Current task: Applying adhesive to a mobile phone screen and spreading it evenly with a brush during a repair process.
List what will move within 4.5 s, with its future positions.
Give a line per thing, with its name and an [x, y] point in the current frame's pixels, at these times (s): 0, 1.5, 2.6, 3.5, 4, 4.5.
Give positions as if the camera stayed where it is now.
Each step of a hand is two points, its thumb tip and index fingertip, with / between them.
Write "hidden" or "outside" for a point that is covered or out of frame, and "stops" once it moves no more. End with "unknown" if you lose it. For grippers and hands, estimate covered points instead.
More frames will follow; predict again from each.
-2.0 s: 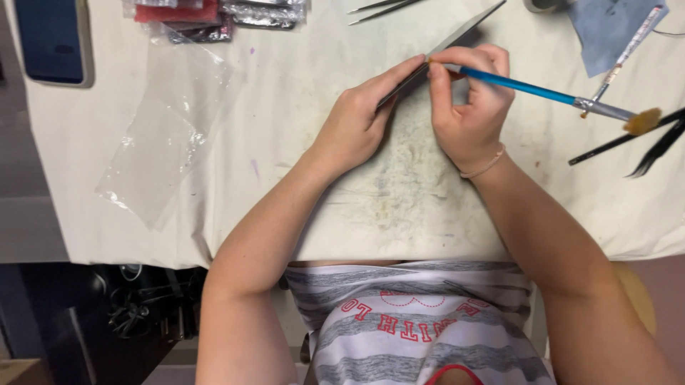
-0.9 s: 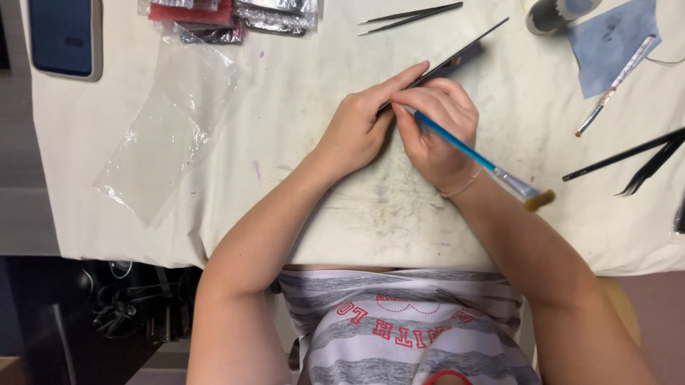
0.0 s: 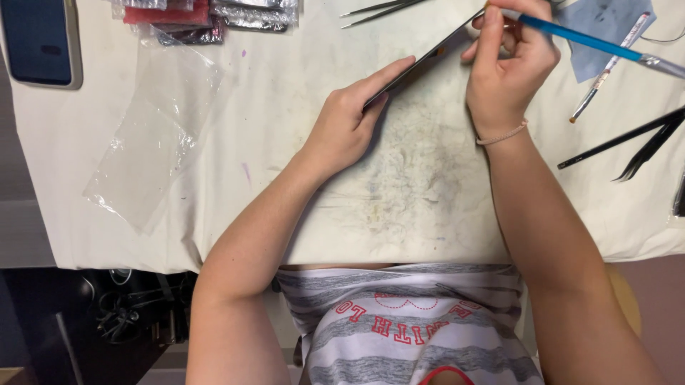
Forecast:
thin black phone screen: [427, 56] [430, 57] [387, 44] [354, 67] [362, 70] [352, 65]
blue-handled double-ended brush: [592, 42] [495, 119] [593, 25] [550, 13] [526, 44] [453, 135]
left hand: [379, 99]/[409, 62] [383, 102]/[410, 61] [384, 51]/[393, 17] [365, 65]/[367, 21] [362, 68]/[366, 29] [352, 105]/[368, 24]
right hand: [493, 11]/[488, 10] [409, 82]/[404, 78] [444, 15]/[437, 3] [382, 28]/[378, 26] [363, 61]/[362, 58] [335, 113]/[332, 108]

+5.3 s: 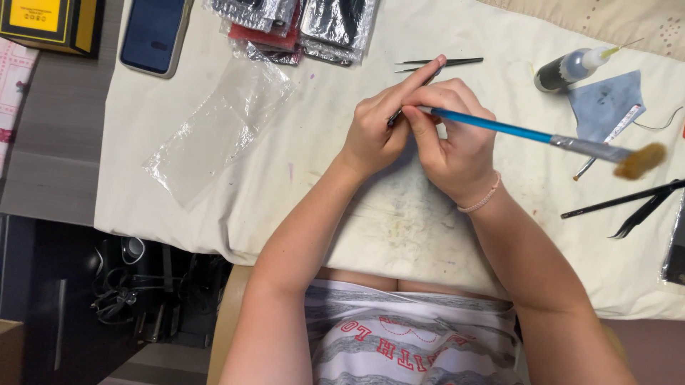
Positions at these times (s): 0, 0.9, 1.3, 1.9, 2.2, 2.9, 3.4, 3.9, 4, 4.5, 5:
blue-handled double-ended brush: [516, 130] [565, 40] [564, 42] [556, 75] [541, 100] [499, 166] [505, 161] [530, 126] [544, 110] [572, 46] [569, 68]
right hand: [409, 106]/[407, 104] [453, 59]/[446, 65] [454, 59]/[447, 62] [435, 77]/[430, 77] [413, 96]/[410, 94] [396, 115]/[394, 115] [402, 112]/[401, 109] [425, 86]/[423, 82] [437, 75]/[433, 73] [453, 63]/[449, 68] [442, 71]/[440, 75]

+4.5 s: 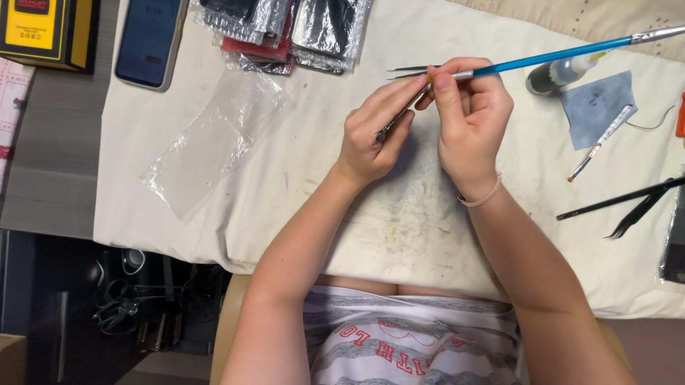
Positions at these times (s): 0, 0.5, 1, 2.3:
blue-handled double-ended brush: [557, 55] [554, 76] [530, 110] [526, 115]
right hand: [440, 73]/[437, 77] [429, 81]/[428, 84] [414, 97]/[409, 96] [409, 102]/[404, 99]

